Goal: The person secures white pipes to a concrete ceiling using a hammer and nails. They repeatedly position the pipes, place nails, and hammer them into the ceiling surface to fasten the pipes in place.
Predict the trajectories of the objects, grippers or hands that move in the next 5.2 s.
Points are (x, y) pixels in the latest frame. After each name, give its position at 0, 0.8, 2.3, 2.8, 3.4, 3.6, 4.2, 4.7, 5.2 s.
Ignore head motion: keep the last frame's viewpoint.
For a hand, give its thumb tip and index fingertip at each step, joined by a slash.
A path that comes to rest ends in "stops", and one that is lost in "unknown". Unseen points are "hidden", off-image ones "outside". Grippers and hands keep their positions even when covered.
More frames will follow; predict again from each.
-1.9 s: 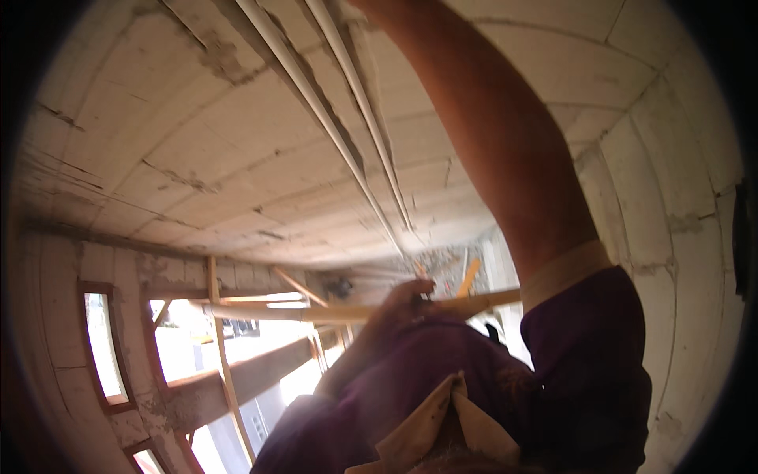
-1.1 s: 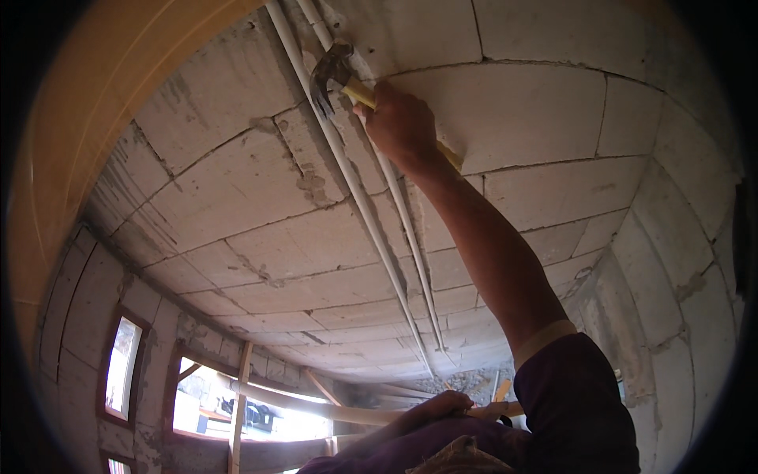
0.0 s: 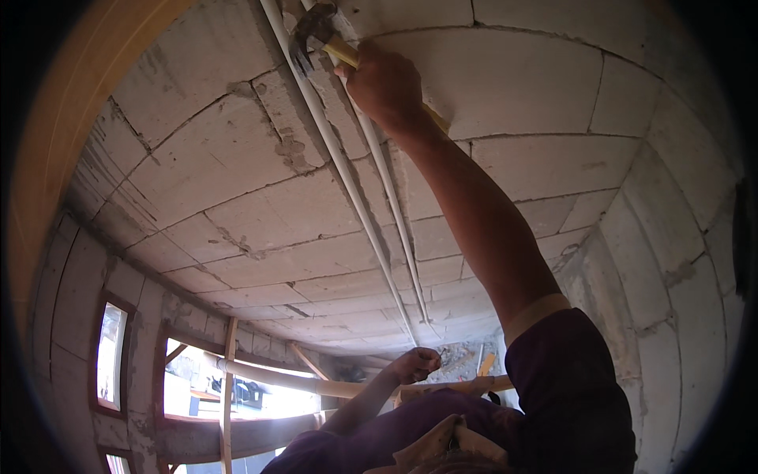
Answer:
claw hammer with yellow handle: (353, 60) (353, 61) (446, 143) (501, 281) (525, 334) (519, 331) (548, 271) (553, 185) (471, 134)
small metal nail: hidden hidden (413, 328) (308, 121) (321, 8) hidden hidden hidden (326, 1)
left hand: (434, 365)/(432, 366) (435, 351)/(443, 340) (412, 330)/(411, 330) (305, 131)/(310, 115) (318, 8)/(316, 2) (327, 9)/(327, 3) (322, 14)/(325, 10) (323, 11)/outside (322, 10)/outside
right hand: (334, 70)/(360, 62) (339, 72)/(359, 64) (407, 159)/(435, 169) (473, 294)/(495, 298) (503, 344)/(518, 349) (496, 341)/(512, 347) (521, 281)/(538, 287) (523, 190)/(539, 193) (446, 133)/(460, 144)

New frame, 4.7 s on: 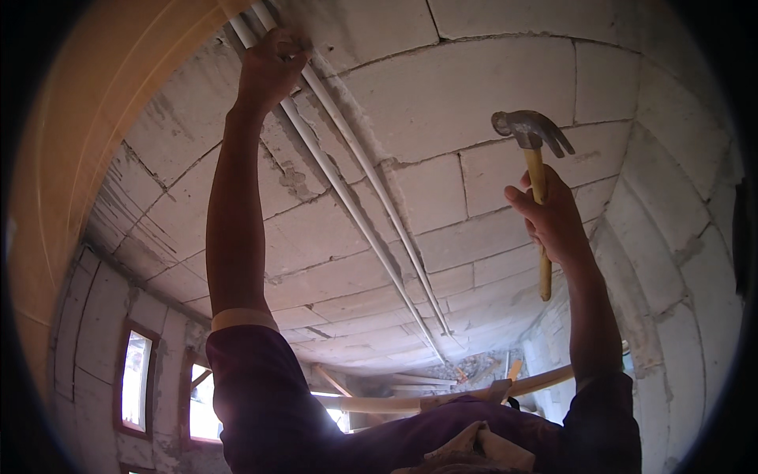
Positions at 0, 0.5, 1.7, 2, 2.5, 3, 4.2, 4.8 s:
claw hammer with yellow handle: (538, 184) (452, 147) (388, 99) (393, 95) (379, 94) (363, 94) (363, 71) (369, 70)
small metal nail: hidden (308, 42) (310, 53) (306, 58) (311, 54) (306, 56) stops
left hand: (308, 51)/(304, 38) (306, 51)/(308, 38) (308, 57)/(304, 58) (306, 59)/(303, 61) (309, 57)/(307, 56) stops
right hand: (508, 193)/(526, 193) (428, 150)/(445, 157) (368, 94)/(379, 106) (379, 88)/(381, 103) (369, 100)/(377, 100) (356, 102)/(363, 94) (359, 86)/(368, 79) (364, 84)/(371, 73)

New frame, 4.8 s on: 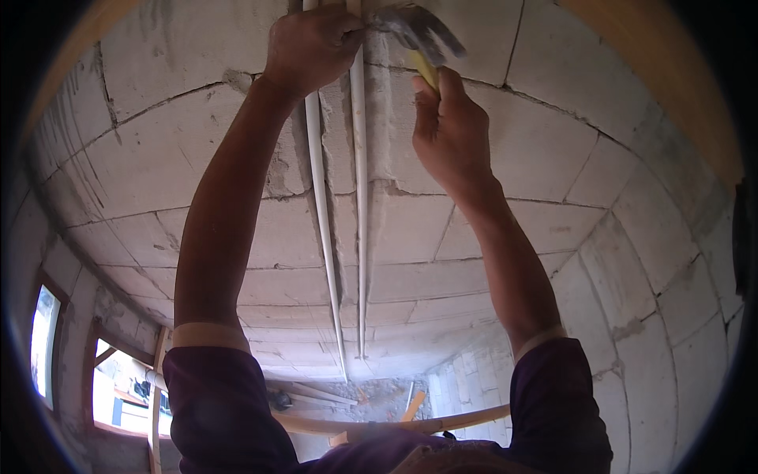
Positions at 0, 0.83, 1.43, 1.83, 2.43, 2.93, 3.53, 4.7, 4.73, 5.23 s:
claw hammer with yellow handle: (429, 77) (438, 81) (442, 82) (418, 75) (441, 81) (435, 107) (423, 76) (407, 77) (394, 73) (415, 77)
left hand: (370, 27)/(366, 25) (372, 28)/outside (364, 24)/outside (371, 20)/outside (366, 30)/outside (360, 35)/outside (358, 34)/outside (353, 35)/outside stops
right hand: (415, 90)/(428, 82) (420, 94)/(429, 84) (423, 89)/(434, 65) (415, 84)/(423, 67) (427, 98)/(437, 88) (416, 107)/(424, 88) (403, 87)/(415, 87) (392, 85)/(398, 91) stops

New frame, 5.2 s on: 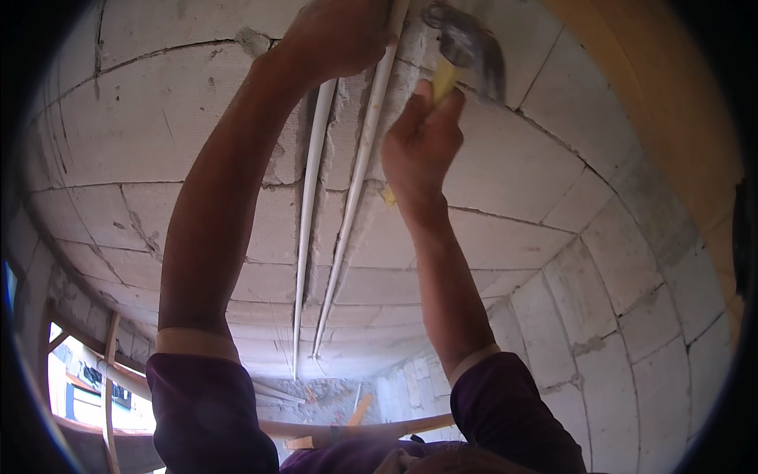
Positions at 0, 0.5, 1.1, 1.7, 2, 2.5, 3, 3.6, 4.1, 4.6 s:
claw hammer with yellow handle: (442, 85) (428, 82) (446, 252) (377, 368) (358, 375) (374, 384) (390, 376) (399, 368) (399, 381) (404, 386)
small metal nail: hidden hidden hidden hidden hidden hidden (365, 387) (355, 345) (315, 193) (347, 123)
left hand: (391, 32)/outside (393, 29)/outside (387, 33)/outside (340, 340)/(357, 342) (320, 345)/(341, 349) (321, 346)/(332, 349) (363, 391)/(364, 384) (349, 362)/(350, 342) (311, 183)/(307, 171) (340, 117)/(340, 109)
right hand: (414, 86)/(418, 94) (408, 84)/(410, 94) (438, 250)/(425, 253) (361, 379)/(374, 377) (349, 385)/(357, 382) (363, 391)/(369, 391) (375, 386)/(383, 385) (382, 376)/(390, 377) (389, 386)/(394, 389) (394, 391)/(400, 394)

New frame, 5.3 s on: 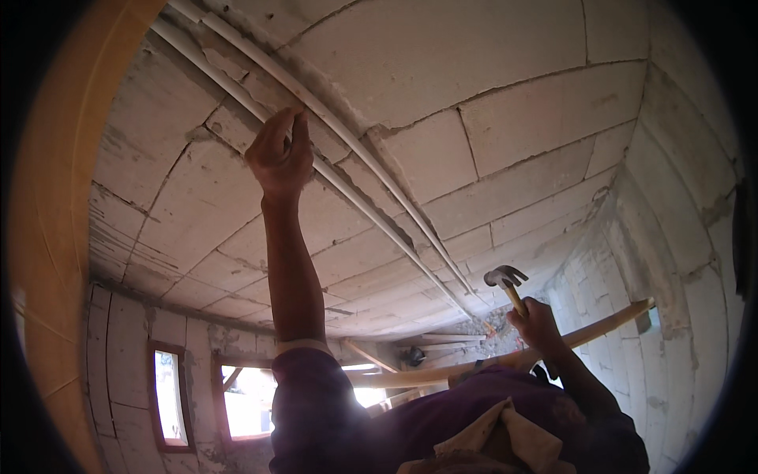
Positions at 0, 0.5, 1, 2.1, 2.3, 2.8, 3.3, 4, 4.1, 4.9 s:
claw hammer with yellow handle: (520, 307) (501, 212) (426, 164) (395, 137) (388, 132) (395, 122) (399, 115) (403, 118) (401, 115) (392, 114)
left hand: (303, 113)/(300, 108) (307, 115)/(303, 111) (313, 108)/(304, 111) (325, 111)/(310, 94) (326, 109)/(309, 91) (327, 108)/(307, 93) (329, 106)/(308, 92) (337, 111)/(278, 128) (337, 111)/(276, 127) (341, 108)/(272, 133)
right hand: (510, 313)/(521, 316) (487, 222)/(498, 230) (416, 171)/(431, 189) (383, 149)/(380, 131) (382, 143)/(373, 125) (387, 136)/(379, 118) (398, 131)/(387, 110) (403, 132)/(399, 112) (396, 131)/(392, 111) (399, 129)/(385, 115)

